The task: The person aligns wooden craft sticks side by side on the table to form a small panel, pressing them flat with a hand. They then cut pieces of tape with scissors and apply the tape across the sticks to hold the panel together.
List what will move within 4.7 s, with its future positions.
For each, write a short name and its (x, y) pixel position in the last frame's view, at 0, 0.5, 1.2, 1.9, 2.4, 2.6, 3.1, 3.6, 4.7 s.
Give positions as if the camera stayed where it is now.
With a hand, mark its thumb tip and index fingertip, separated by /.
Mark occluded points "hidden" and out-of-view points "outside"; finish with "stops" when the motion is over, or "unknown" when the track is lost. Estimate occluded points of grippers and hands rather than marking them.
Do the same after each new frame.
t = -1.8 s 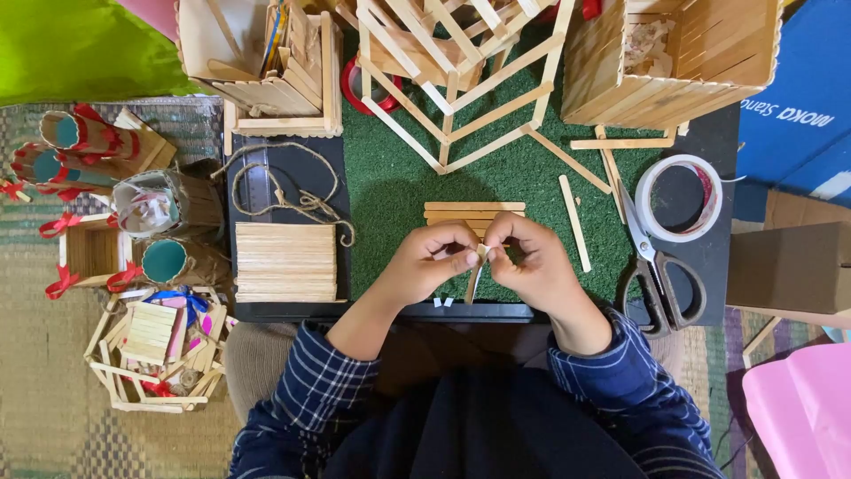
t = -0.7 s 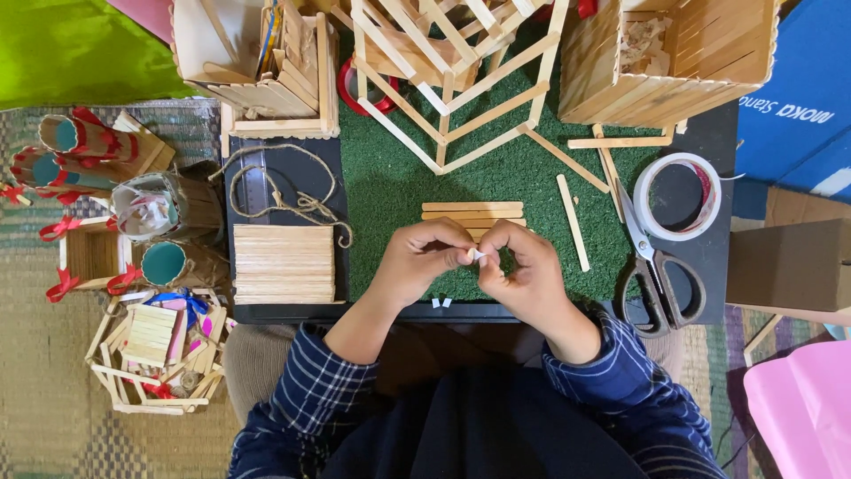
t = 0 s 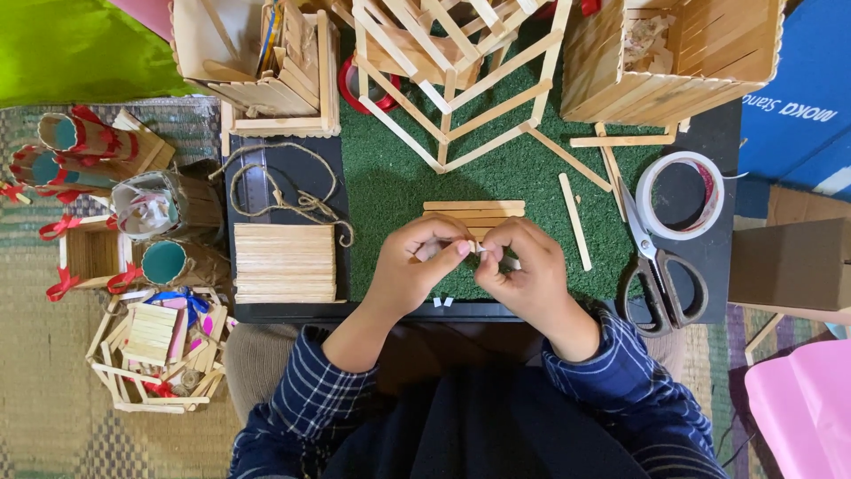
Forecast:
strip of double-sided tape: (473, 247) (460, 236) (458, 221) (456, 215) (446, 197) (452, 186) (471, 193) (498, 215) (507, 273)
white tape backing paper: (483, 249) (504, 239) (555, 218) (586, 202) (705, 166) (776, 154) hidden hidden hidden
left hand: (468, 247)/(467, 248) (444, 231)/(447, 235) (418, 223)/(421, 231) (400, 220)/(401, 233) (374, 212)/(373, 215) (391, 202)/(391, 204) (409, 206)/(410, 206) (435, 208)/(440, 212) (459, 239)/(466, 242)
right hand: (485, 246)/(486, 252) (525, 239)/(519, 248) (598, 213)/(593, 220) (637, 200)/(647, 203) (734, 187)/(744, 182) (809, 184)/(814, 180) (744, 42)/(743, 24) (569, 193)/(551, 183) (500, 273)/(498, 264)

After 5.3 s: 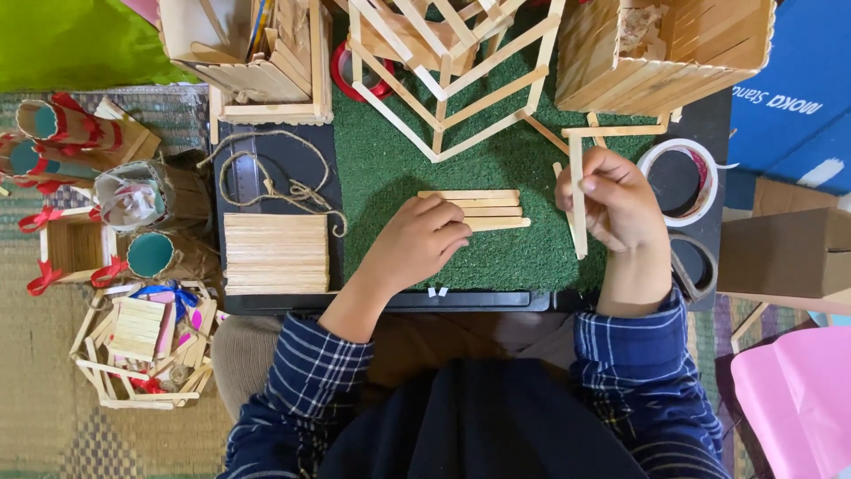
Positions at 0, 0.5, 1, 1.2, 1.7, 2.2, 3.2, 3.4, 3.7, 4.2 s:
strip of double-sided tape: (578, 194) (574, 183) (571, 182) (572, 182) (567, 182) (543, 200) (555, 204) (552, 204) (550, 205) (557, 200)
left hand: (473, 235)/(467, 231) (451, 233)/(456, 236) (443, 231)/(453, 233) (444, 231)/(453, 232) (444, 235)/(445, 233) (491, 230)/(491, 224) (499, 229)/(508, 184) (498, 226)/(508, 185) stops
right hand: (582, 182)/(581, 182) (581, 169)/(584, 169) (579, 166)/(582, 169) (581, 166)/(582, 169) (575, 167)/(577, 167) (546, 188)/(547, 170) (563, 188)/(557, 170) (560, 187)/(554, 170) (555, 189)/(550, 172) (565, 185)/(561, 170)

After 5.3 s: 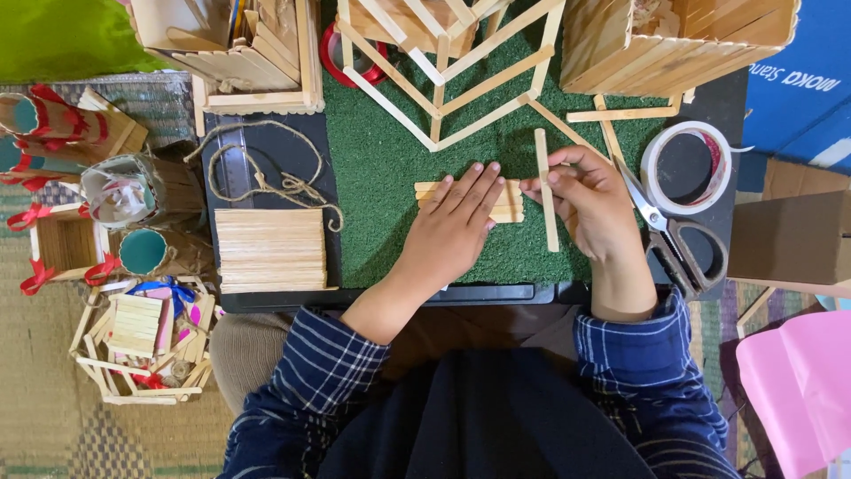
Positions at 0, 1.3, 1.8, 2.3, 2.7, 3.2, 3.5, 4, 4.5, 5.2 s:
strip of double-sided tape: (547, 189) (542, 203) (564, 206) (547, 212) (543, 214) (547, 216) (548, 223) (546, 219) (561, 191) (525, 220)
right hand: (552, 175)/(550, 157) (544, 188)/(541, 168) (566, 188)/(555, 169) (549, 199)/(540, 178) (544, 202)/(537, 175) (544, 203)/(534, 178) (544, 209)/(531, 182) (547, 208)/(536, 177) (564, 176)/(556, 150) (527, 228)/(528, 217)

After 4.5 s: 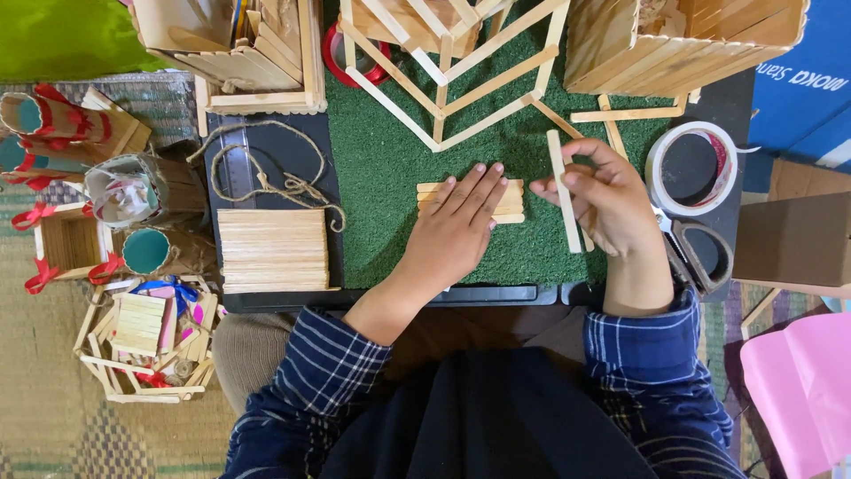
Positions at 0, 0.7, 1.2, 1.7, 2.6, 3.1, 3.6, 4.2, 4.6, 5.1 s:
strip of double-sided tape: (564, 190) (527, 219) (520, 220) stops
right hand: (567, 175)/(558, 149) (529, 228)/(530, 217) (519, 227)/(522, 221) (523, 223)/(526, 217) (520, 222)/(523, 218) (521, 222)/(524, 218) (521, 224)/(525, 218) (519, 227)/(525, 219) stops

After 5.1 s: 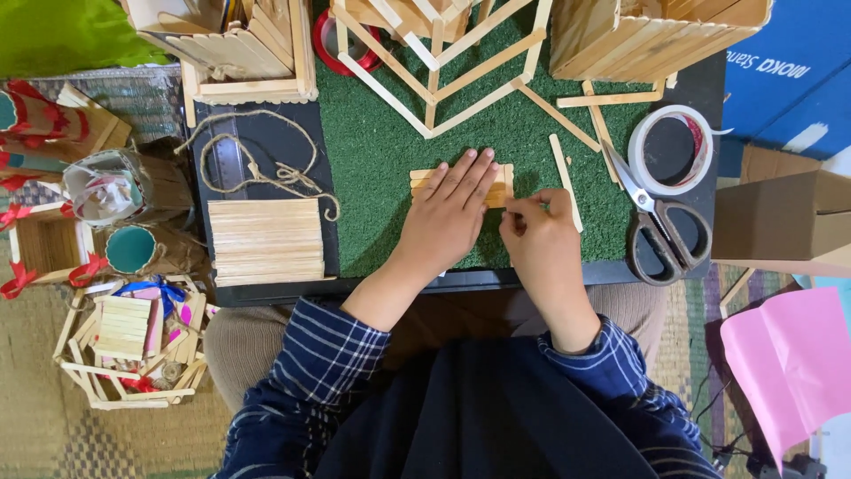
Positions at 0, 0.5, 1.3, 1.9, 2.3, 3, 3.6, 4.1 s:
panel of wooden craft sticks: (461, 188) (463, 186) (467, 200) (427, 170) (465, 179) (469, 179) (430, 162) (349, 146)
strip of double-sided tape: (512, 210) (514, 208) (532, 240) (535, 213) (548, 222) (551, 216) (515, 206) (463, 164)
left hand: (484, 202)/(499, 162) (494, 203)/(505, 159) (516, 278)/(506, 257) (475, 242)/(476, 233) (499, 248)/(489, 251) (472, 218)/(472, 204) (476, 232)/(468, 208) (424, 196)/(421, 199)
right hand: (511, 216)/(513, 202) (514, 212)/(520, 195) (524, 234)/(553, 248) (547, 250)/(581, 264) (517, 233)/(513, 235) (525, 224)/(521, 229) (524, 240)/(532, 227) (648, 248)/(684, 238)

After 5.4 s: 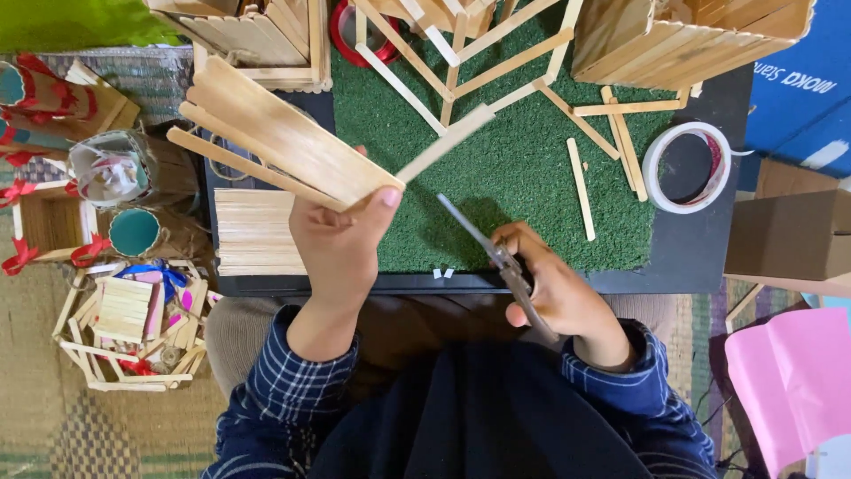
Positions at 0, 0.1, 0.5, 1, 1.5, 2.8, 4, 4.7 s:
panel of wooden craft sticks: (283, 137) (296, 142) (350, 153) (366, 147) (367, 145) (383, 150) (344, 128) (439, 180)
strip of double-sided tape: (436, 150) (449, 163) (485, 183) (490, 181) (487, 181) (497, 188) (517, 187) (461, 276)
scissors with dark handles: (507, 265) (507, 267) (504, 275) (493, 272) (491, 275) (480, 272) (502, 254) (491, 310)
left hand: (398, 195)/(359, 164) (411, 203)/(364, 171) (448, 224)/(417, 187) (447, 223)/(417, 175) (442, 221)/(420, 177) (449, 226)/(432, 183) (414, 186)/(406, 158) (438, 271)/(457, 266)
right hand: (512, 335)/(505, 271) (515, 336)/(501, 270) (525, 331)/(486, 276) (513, 330)/(478, 273) (505, 332)/(484, 280) (490, 327)/(468, 275) (496, 326)/(512, 258) (526, 384)/(511, 304)

